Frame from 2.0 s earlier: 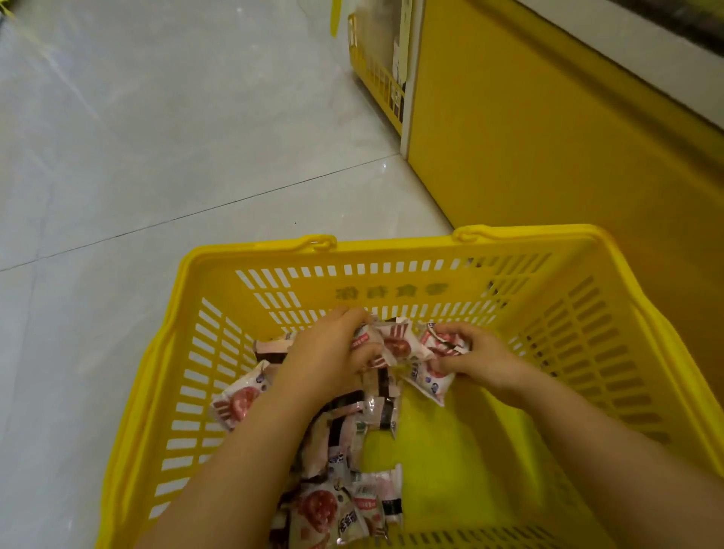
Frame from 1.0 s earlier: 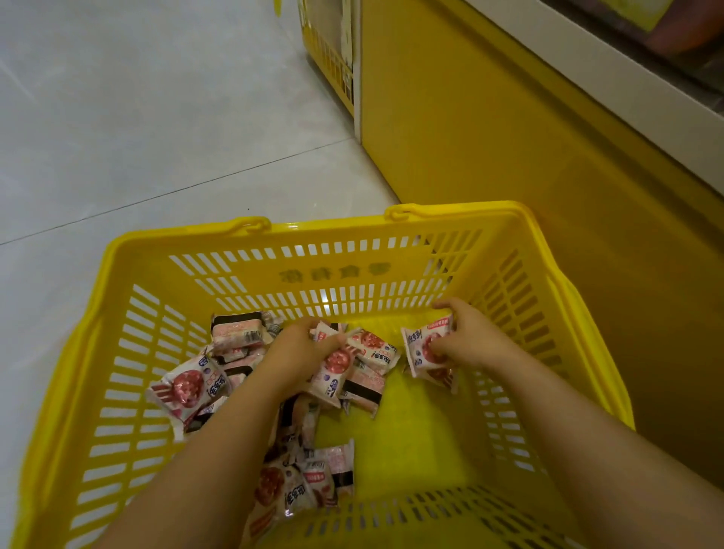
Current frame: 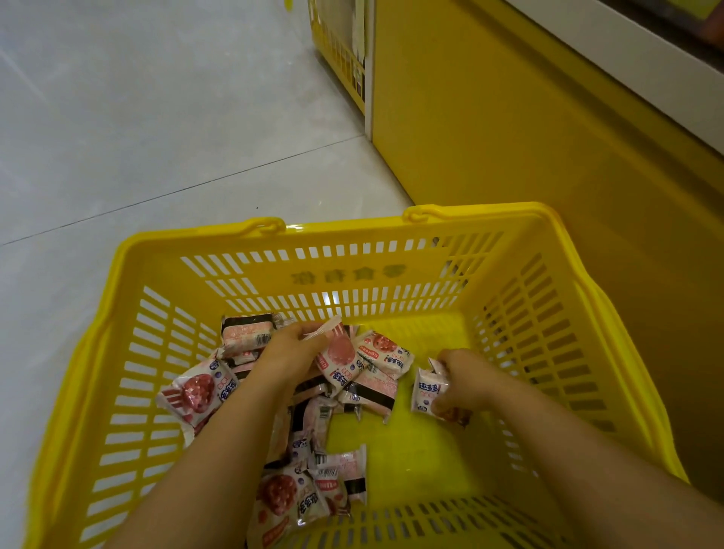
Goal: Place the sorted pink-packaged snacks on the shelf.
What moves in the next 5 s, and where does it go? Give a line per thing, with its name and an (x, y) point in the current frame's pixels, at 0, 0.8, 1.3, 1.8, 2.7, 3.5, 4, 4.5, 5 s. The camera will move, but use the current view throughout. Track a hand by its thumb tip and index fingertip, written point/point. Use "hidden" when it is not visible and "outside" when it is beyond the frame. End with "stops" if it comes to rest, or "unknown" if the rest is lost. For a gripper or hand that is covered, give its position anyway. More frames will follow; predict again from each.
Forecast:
bunch of pink snack packets: (436, 394) (403, 368) (441, 358) (433, 372) (439, 379) (427, 382) (434, 337) (448, 325) (448, 345)
bunch of pink snack packets: (338, 353) (339, 393) (376, 368) (355, 387) (361, 366) (380, 420) (371, 414) (395, 360) (417, 367)
left hand: (329, 330)/(328, 326) (343, 353)/(342, 351) (378, 358)/(372, 327) (357, 441)/(370, 387) (358, 366)/(358, 369) (381, 395)/(369, 370) (366, 403)/(373, 381) (388, 359)/(387, 345) (428, 382)/(409, 358)
right hand: (435, 409)/(439, 380) (394, 382)/(401, 360) (436, 364)/(445, 345) (425, 385)/(430, 360) (427, 370)/(435, 379) (417, 399)/(419, 373) (420, 339)/(424, 334) (434, 324)/(443, 315) (434, 360)/(444, 344)

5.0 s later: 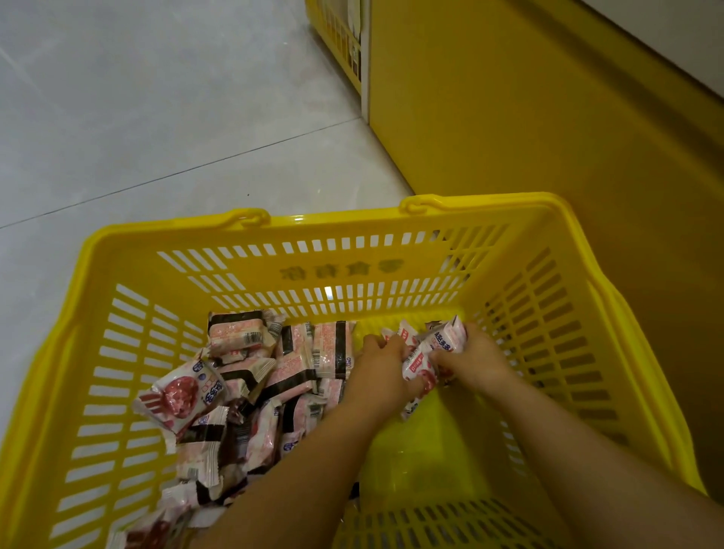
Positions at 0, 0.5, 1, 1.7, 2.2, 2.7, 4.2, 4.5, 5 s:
bunch of pink snack packets: (447, 340) (438, 342) (431, 339) (531, 288) hidden hidden hidden hidden hidden
bunch of pink snack packets: (414, 362) (402, 347) (403, 353) (421, 291) hidden hidden hidden hidden hidden
left hand: (425, 377)/(406, 352) (409, 363)/(402, 307) (410, 371)/(399, 307) (456, 316)/(412, 272) unknown
right hand: (431, 354)/(443, 338) (426, 354)/(445, 322) (418, 351)/(427, 309) (498, 300)/(531, 245) unknown

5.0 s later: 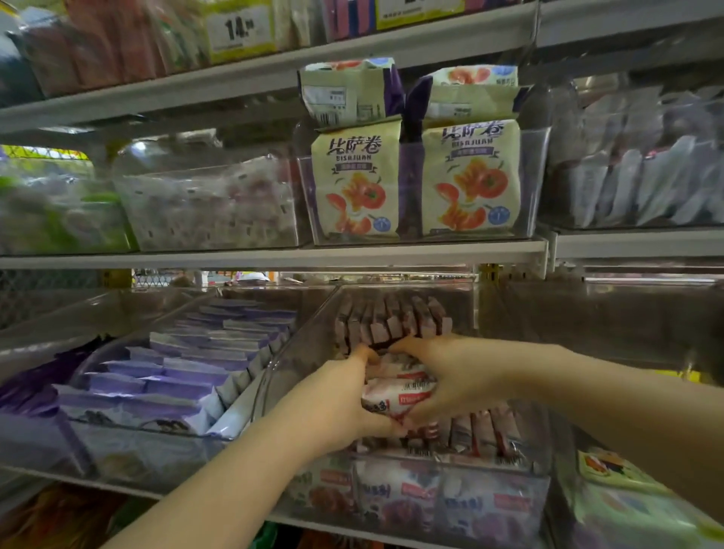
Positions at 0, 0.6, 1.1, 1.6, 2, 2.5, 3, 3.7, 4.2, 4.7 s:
bunch of pink snack packets: (398, 387) (399, 390) (428, 352) (482, 300) (476, 312) (478, 328) (484, 327) stops
left hand: (410, 430)/(385, 351) (394, 412)/(392, 348) (420, 375)/(434, 334) (470, 316)/(480, 282) (473, 327)/(469, 297) (458, 335)/(460, 295) (500, 339)/(497, 291) (485, 340)/(486, 294) (466, 348)/(479, 306) (490, 344)/(494, 302)
right hand: (398, 424)/(377, 350) (408, 410)/(367, 354) (435, 365)/(408, 320) (485, 306)/(502, 317) (470, 307)/(480, 301) (478, 311)/(475, 322) (492, 305)/(472, 307) (506, 303)/(482, 297) (501, 301)/(475, 294) (498, 300)/(477, 299)

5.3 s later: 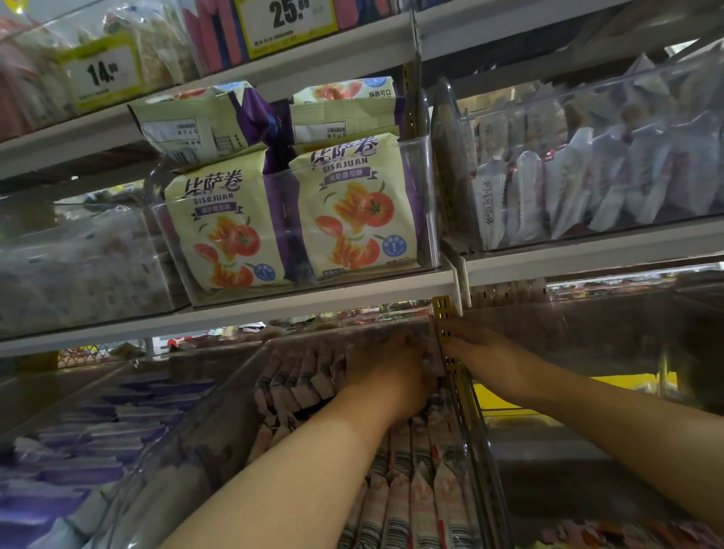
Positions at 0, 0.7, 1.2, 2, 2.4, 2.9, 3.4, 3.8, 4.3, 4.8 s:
left hand: (427, 369)/(426, 338) outside unknown
right hand: (435, 338)/(408, 333) outside unknown

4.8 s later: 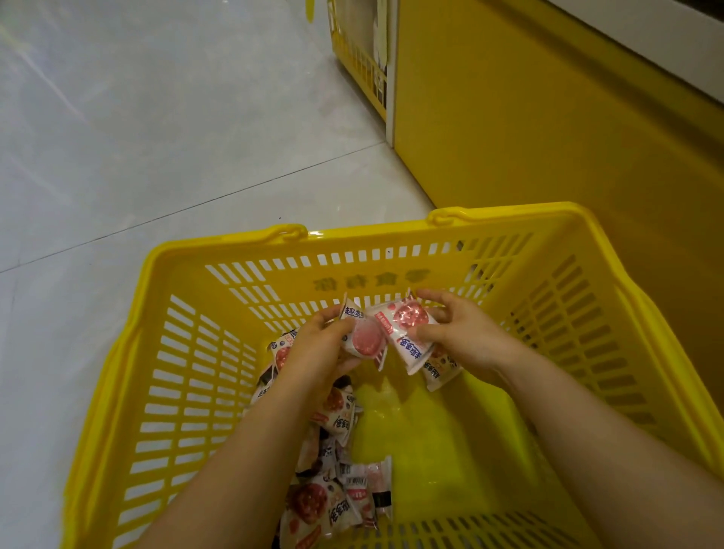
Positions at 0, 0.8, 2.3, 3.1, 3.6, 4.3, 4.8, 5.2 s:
small stack of pink snack packets: (441, 368) (430, 364) (428, 363) (426, 377) (458, 354) stops
stack of pink snack packets: (363, 334) (352, 317) (306, 326) (297, 330) (287, 307) (223, 253) (203, 252) (234, 250)
pink snack packet with black stripe: (407, 329) (367, 317) hidden hidden hidden hidden hidden hidden
pink snack packet with black stripe: hidden hidden (343, 356) (343, 356) (341, 353) (309, 335) (268, 348) (361, 359)
left hand: (352, 318)/(348, 308) (355, 307)/(339, 292) (309, 313)/(297, 295) (298, 313)/(287, 295) (292, 300)/(277, 275) (229, 247)/(194, 209) (207, 248)/(172, 214) (242, 246)/(198, 216)
right hand: (405, 338)/(408, 292) (399, 322)/(405, 334) (425, 362)/(439, 353) (426, 389)/(425, 342) (346, 379)/(348, 331) (325, 333)/(313, 341) (266, 362)/(276, 352) (365, 369)/(373, 357)

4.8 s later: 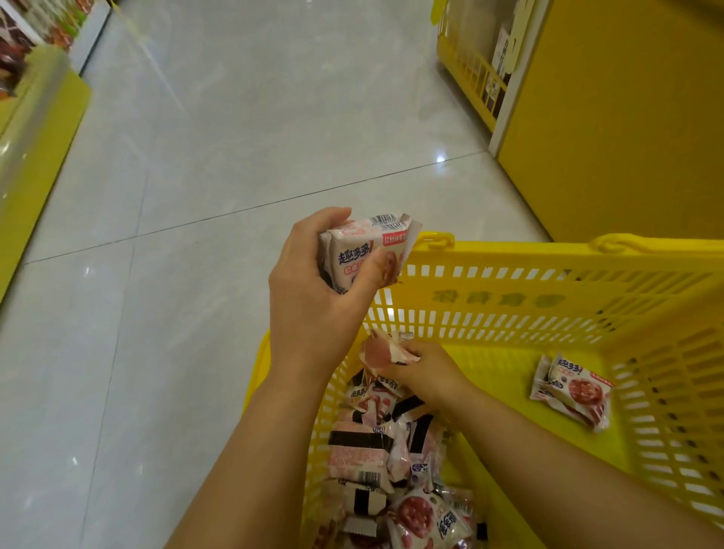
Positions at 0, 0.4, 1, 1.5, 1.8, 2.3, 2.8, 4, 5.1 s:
small stack of pink snack packets: (574, 392) (574, 392) (574, 392) (574, 392) (574, 392) (574, 392) (574, 392) (570, 388) (558, 390)
stack of pink snack packets: (369, 251) (408, 254) (487, 371) (480, 389) (472, 380) (473, 376) (503, 392) (511, 417) (515, 411)
pink snack packet with black stripe: (386, 352) (485, 379) (574, 439) (541, 439) (535, 429) (525, 464) (531, 453) (529, 444) (531, 437)
left hand: (381, 248)/(346, 210) (422, 252)/(380, 215) (495, 366)/(483, 327) (489, 384)/(465, 346) (482, 376)/(459, 338) (479, 368)/(452, 328) (509, 403)/(497, 358) (524, 451)/(506, 364) (527, 442)/(515, 362)
right hand: (371, 364)/(377, 355) (474, 388)/(481, 377) (568, 420)/(568, 404) (528, 439)/(522, 414) (516, 408)/(513, 387) (512, 468)/(514, 399) (532, 450)/(514, 403) (561, 384)/(561, 357) (547, 405)/(565, 369)

